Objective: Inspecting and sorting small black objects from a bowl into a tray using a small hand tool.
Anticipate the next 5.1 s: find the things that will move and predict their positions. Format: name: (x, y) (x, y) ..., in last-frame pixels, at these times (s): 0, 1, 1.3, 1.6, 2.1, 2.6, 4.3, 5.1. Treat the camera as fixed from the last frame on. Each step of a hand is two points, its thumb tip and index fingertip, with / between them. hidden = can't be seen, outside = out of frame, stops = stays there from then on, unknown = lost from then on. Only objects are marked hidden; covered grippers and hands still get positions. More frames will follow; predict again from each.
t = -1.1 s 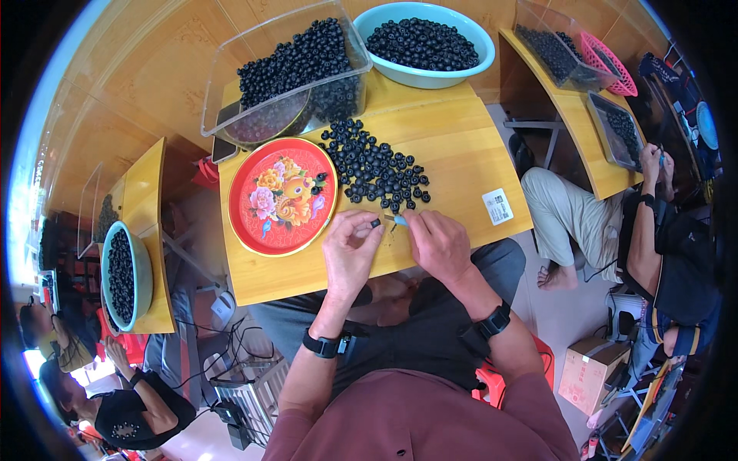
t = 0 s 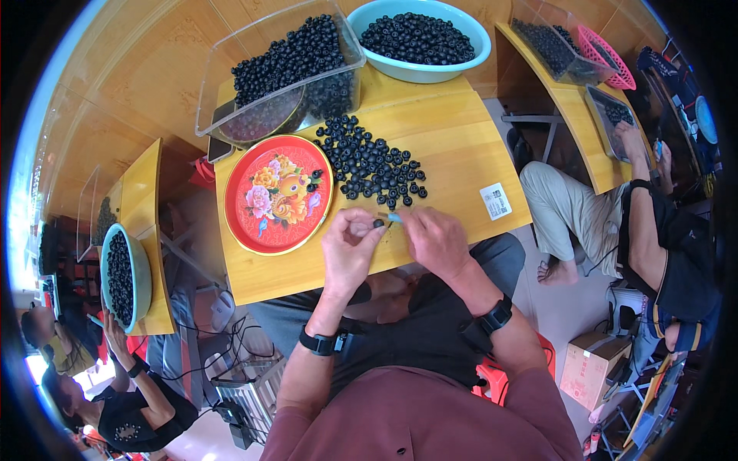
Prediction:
small black bead: (378, 224) (289, 225) stops
small black bead: hidden hidden (367, 208) (366, 217) (376, 220) (377, 221) (322, 179) (322, 179)
small black bead: hidden hidden hidden hidden hidden hidden (366, 209) (381, 217)
left hand: (380, 229)/(370, 214) (355, 209)/(352, 194) (367, 217)/(364, 201) (370, 221)/(366, 211) (378, 225)/(370, 210) (380, 226)/(370, 211) (367, 218)/(364, 207) (384, 224)/(376, 206)

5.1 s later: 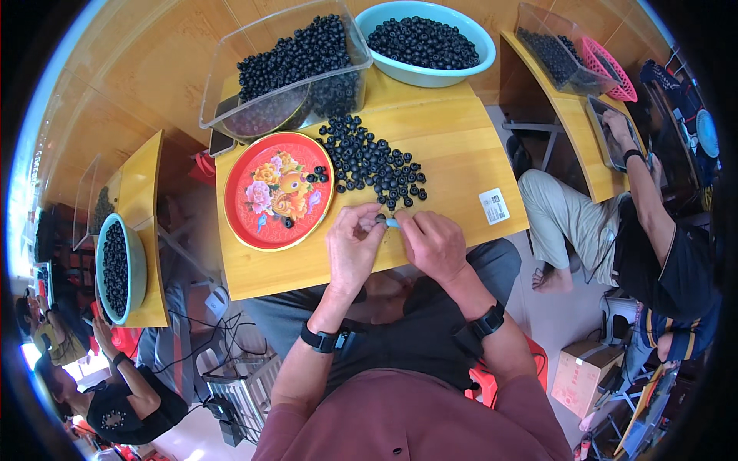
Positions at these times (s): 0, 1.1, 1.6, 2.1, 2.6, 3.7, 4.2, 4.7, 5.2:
small blue hand tool: (392, 222) (398, 214) (399, 215) (395, 222) (394, 215) (394, 218) (399, 217) (401, 216) (403, 211)
small black bead: (381, 218) (377, 219) (374, 217) (379, 218) (378, 220) hidden (245, 151) (243, 150) (228, 150)
left hand: (383, 225)/(376, 206) (380, 223)/(376, 214) (379, 221)/(372, 209) (380, 223)/(374, 211) (378, 225)/(370, 211) (339, 198)/(340, 184) (252, 157)/(243, 153) (240, 158)/(234, 153) (290, 234)/(275, 227)

